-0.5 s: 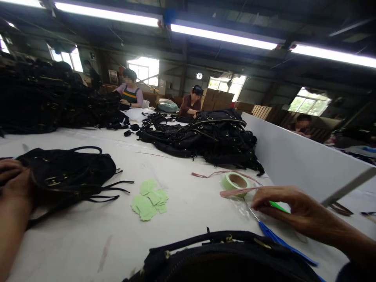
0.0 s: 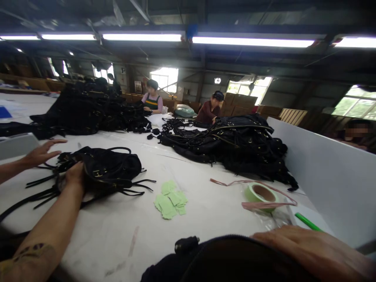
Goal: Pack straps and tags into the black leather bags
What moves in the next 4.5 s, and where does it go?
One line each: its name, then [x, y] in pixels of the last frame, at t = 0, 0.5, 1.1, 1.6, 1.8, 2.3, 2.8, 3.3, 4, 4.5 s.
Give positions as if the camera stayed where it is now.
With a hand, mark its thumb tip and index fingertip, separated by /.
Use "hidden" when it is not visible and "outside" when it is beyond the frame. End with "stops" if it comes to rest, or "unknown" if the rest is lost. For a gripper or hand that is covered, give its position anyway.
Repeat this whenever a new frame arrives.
black leather bag with gold buckles: [226, 262] [208, 240] [220, 235] [223, 215] stops
left hand: [64, 155]/[63, 155] [96, 167]/[91, 167] [98, 150]/[97, 158] [100, 148]/[102, 149] [90, 145]/[82, 149] [98, 145]/[96, 149] unknown

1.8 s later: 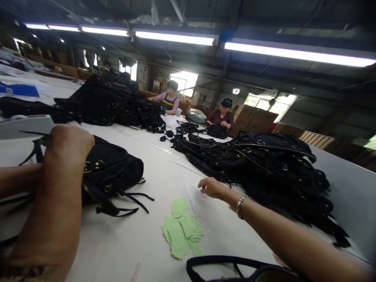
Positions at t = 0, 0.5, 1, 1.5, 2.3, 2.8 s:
left hand: [103, 144]/[93, 146] [113, 146]/[109, 148] unknown
right hand: [202, 192]/[199, 189] [201, 190]/[203, 191] [212, 191]/[209, 191] [206, 195]/[206, 196] [202, 196]/[203, 194] [208, 190]/[208, 191]

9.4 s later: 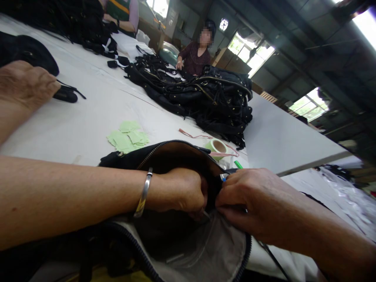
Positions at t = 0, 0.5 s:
right hand: [226, 207]/[228, 220] [217, 211]/[221, 222]

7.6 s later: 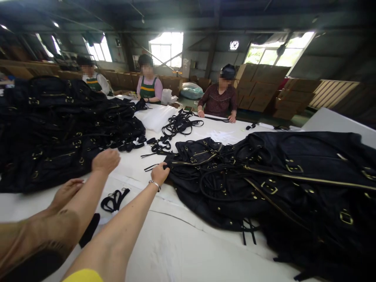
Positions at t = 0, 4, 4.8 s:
black strap bundle with white wrap: hidden [134, 162] [162, 206]
left hand: [166, 170]/[165, 165] [139, 160]/[130, 158] [142, 189]/[137, 201]

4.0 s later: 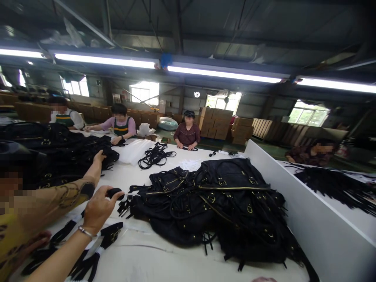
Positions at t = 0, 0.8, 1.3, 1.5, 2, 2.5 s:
black strap bundle with white wrap: [115, 193] [135, 230] outside outside hidden hidden
left hand: [119, 191]/[111, 191] [120, 217]/[114, 228] outside outside unknown

